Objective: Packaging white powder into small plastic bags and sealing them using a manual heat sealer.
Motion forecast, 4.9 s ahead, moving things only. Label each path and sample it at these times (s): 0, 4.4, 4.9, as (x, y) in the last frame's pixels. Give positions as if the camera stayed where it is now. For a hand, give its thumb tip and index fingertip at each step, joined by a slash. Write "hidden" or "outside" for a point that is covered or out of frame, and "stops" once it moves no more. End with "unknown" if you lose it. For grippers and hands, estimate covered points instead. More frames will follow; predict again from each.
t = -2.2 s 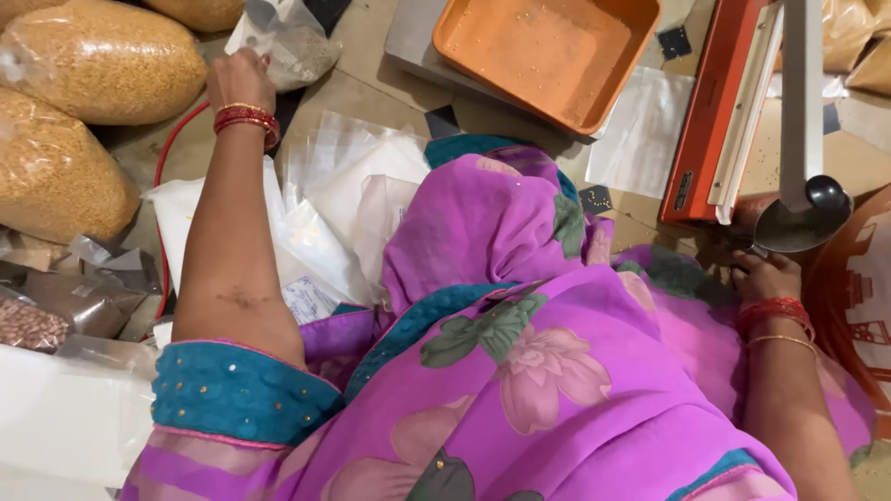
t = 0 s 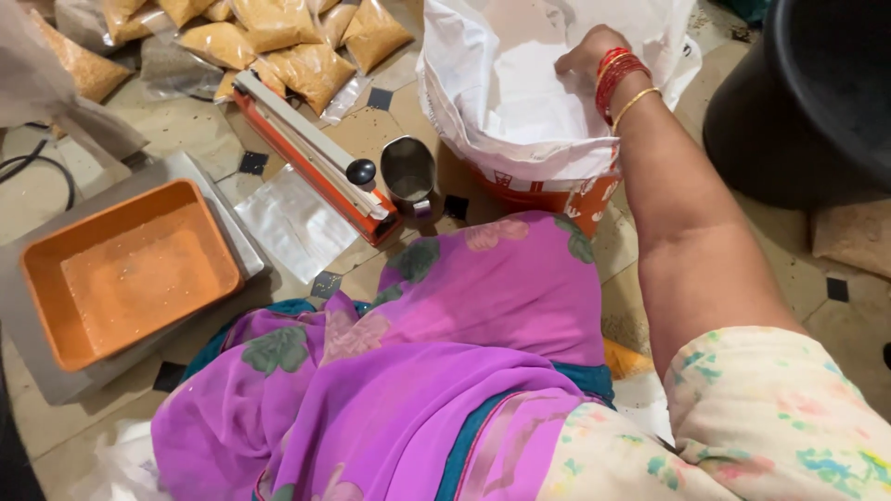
large clear pack of plastic bags: hidden (159, 448) (111, 463)
right hand: (558, 70)/(581, 70) outside (96, 444)/(50, 482)

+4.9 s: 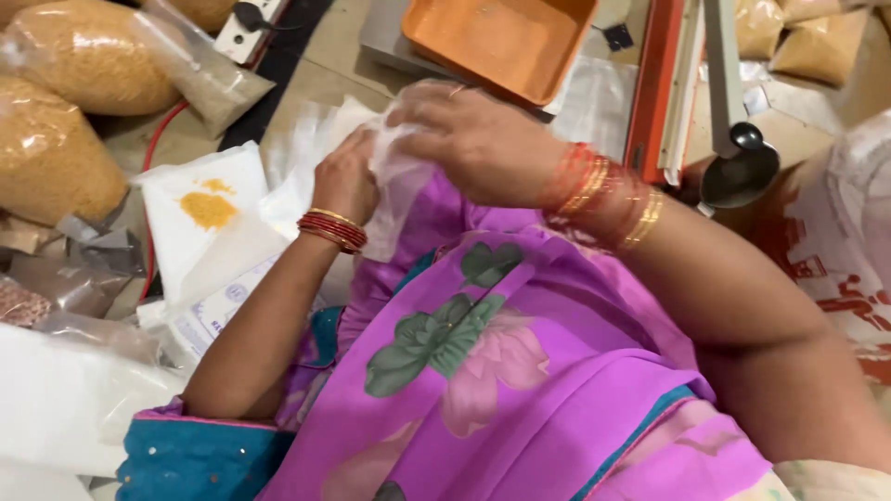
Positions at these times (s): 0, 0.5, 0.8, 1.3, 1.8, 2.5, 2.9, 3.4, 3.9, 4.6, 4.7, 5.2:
large clear pack of plastic bags: (394, 167) (430, 195) (443, 199) (457, 187) (477, 196) (469, 210) (458, 245) (450, 226) (311, 177) (418, 112) stops
stack of small plastic bags: hidden hidden hidden hidden hidden hidden hidden (535, 229) (687, 163) (606, 111) stops
small clear plastic bag: hidden hidden hidden hidden hidden hidden hidden hidden hidden (624, 126) (633, 123) (632, 156)
left hand: (356, 167)/(371, 127) (385, 176)/(403, 152) (425, 187)/(442, 170) (529, 220)/(542, 193) (400, 141)/(389, 168) (399, 160)/(401, 170) (402, 148)/(408, 158) (353, 179)/(347, 192) (199, 203)/(194, 213) (313, 155)/(290, 129) (359, 135)/(342, 105) (565, 140)/(575, 110)
right hand: (448, 154)/(411, 145) (488, 226)/(467, 214) (539, 243)/(516, 230) (549, 205)/(531, 202) (504, 196)/(502, 204) (477, 203)/(478, 204) (465, 234)/(459, 226) (588, 261)/(576, 243) (744, 183)/(753, 162) (641, 125)/(641, 129) (654, 118)/(649, 126) (665, 148)/(664, 149)

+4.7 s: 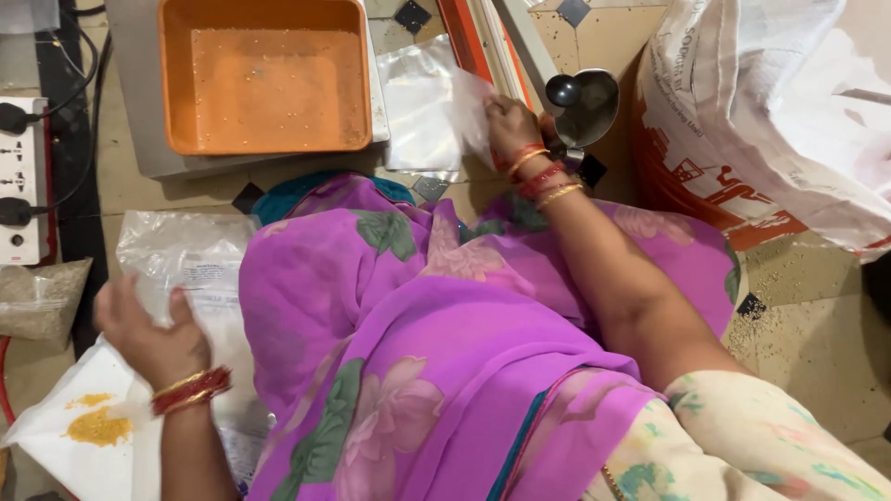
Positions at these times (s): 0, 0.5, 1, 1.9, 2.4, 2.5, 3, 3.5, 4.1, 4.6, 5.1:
long steel spoon: (866, 96) (866, 96) (866, 96) (812, 130) (809, 136) (816, 130) (864, 72) outside outside (886, 41) outside
small clear plastic bag: (473, 114) (482, 160) (496, 231) (553, 343) (572, 308) (597, 286) outside hidden hidden hidden hidden
left hand: (183, 298)/(140, 284) (390, 211)/(382, 179) (460, 219)/(458, 215) (528, 342)/(509, 325) (549, 333)/(566, 305) (566, 304)/(593, 273) (856, 68)/outside (844, 15)/(851, 17) (861, 69)/(860, 48) outside (766, 27)/(743, 5)
right hand: (490, 102)/(491, 108) (509, 140)/(509, 140) (512, 189)/(506, 183) (851, 161)/(858, 157) (852, 161)/(861, 152) (862, 157)/(869, 150) outside outside outside outside outside

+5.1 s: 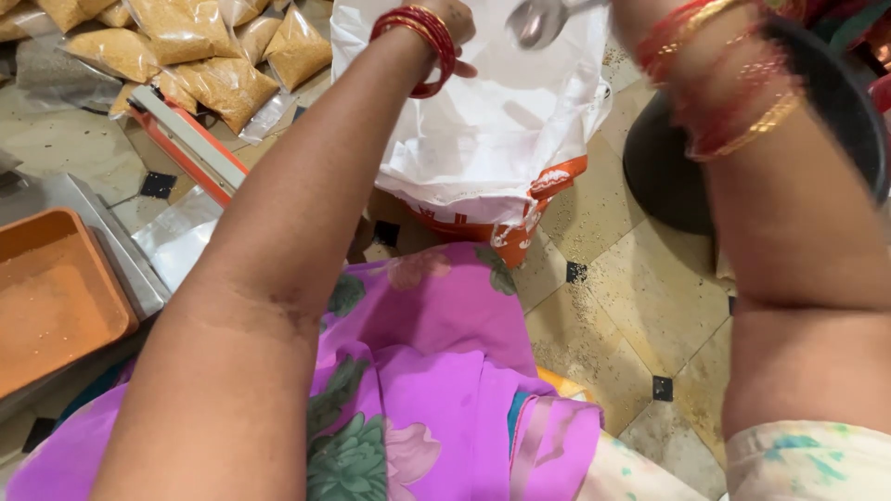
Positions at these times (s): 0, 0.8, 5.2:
long steel spoon: (550, 17) (494, 90) hidden
left hand: (445, 68)/(419, 61) (435, 91)/(415, 71) (97, 389)/(35, 384)
right hand: (593, 20)/(597, 19) (531, 94)/(537, 83) (442, 148)/(449, 125)

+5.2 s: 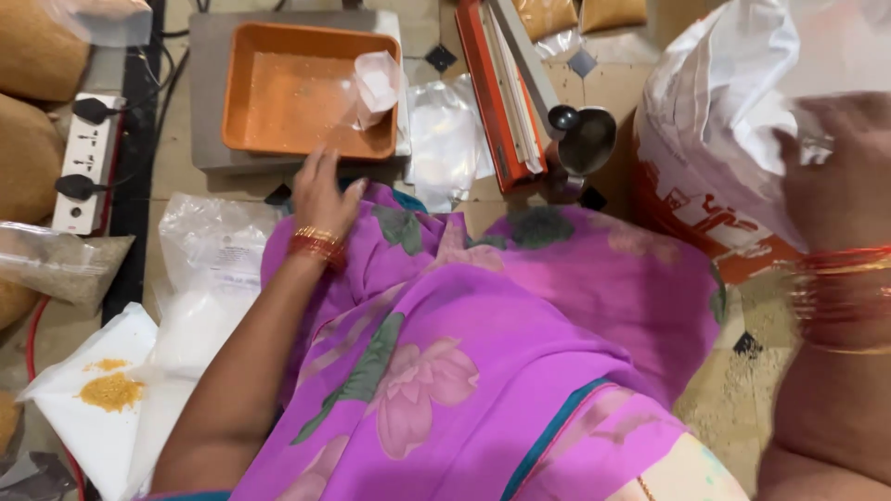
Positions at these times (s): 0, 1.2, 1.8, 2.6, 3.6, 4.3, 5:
steel scoop: (585, 142) (652, 185) (778, 360) (783, 336) stops
small clear plastic bag: (370, 86) (387, 73) (438, 98) (472, 140) (520, 168) (521, 158) (513, 141)
orange manual heat sealer: (504, 86) (504, 86) (504, 86) (509, 100) (523, 97) (523, 97) (522, 76)
left hand: (361, 181)/(332, 153) (368, 66)/(365, 67) (434, 80)/(421, 89) (463, 130)/(457, 132) (513, 140)/(513, 141) (514, 142)/(510, 154) (512, 122)/(501, 135)
right hand: (775, 139)/(790, 123) (637, 233)/(641, 232) (723, 352)/(749, 368) (503, 181)/(545, 141) (535, 173)/(541, 175) (553, 146)/(549, 150) (622, 90)/(598, 89)

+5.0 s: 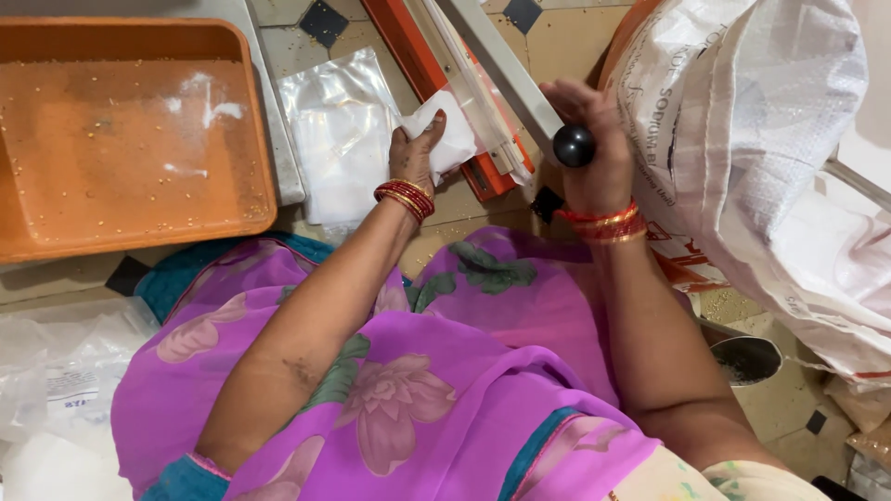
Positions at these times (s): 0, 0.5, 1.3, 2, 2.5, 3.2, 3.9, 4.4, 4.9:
small clear plastic bag: (445, 132) (447, 132) (459, 123) (461, 124) (457, 122) (446, 174) outside hidden hidden
orange manual heat sealer: (457, 77) (447, 80) (459, 56) (478, 67) (484, 71) (425, 99) stops
left hand: (442, 112)/(427, 118) (444, 111)/(428, 120) (443, 107)/(445, 107) (449, 119)/(449, 115) (447, 123)/(441, 114) (428, 189)/(414, 170) (334, 120)/(311, 107) (280, 95)/(263, 87) (308, 99)/(294, 87)
right hand: (608, 99)/(569, 80) (521, 111)/(529, 101) (529, 103)/(530, 111) (574, 84)/(553, 83) (613, 85)/(564, 95) (451, 182)/(445, 157) outside (390, 164)/(394, 144) (376, 195)/(376, 178)

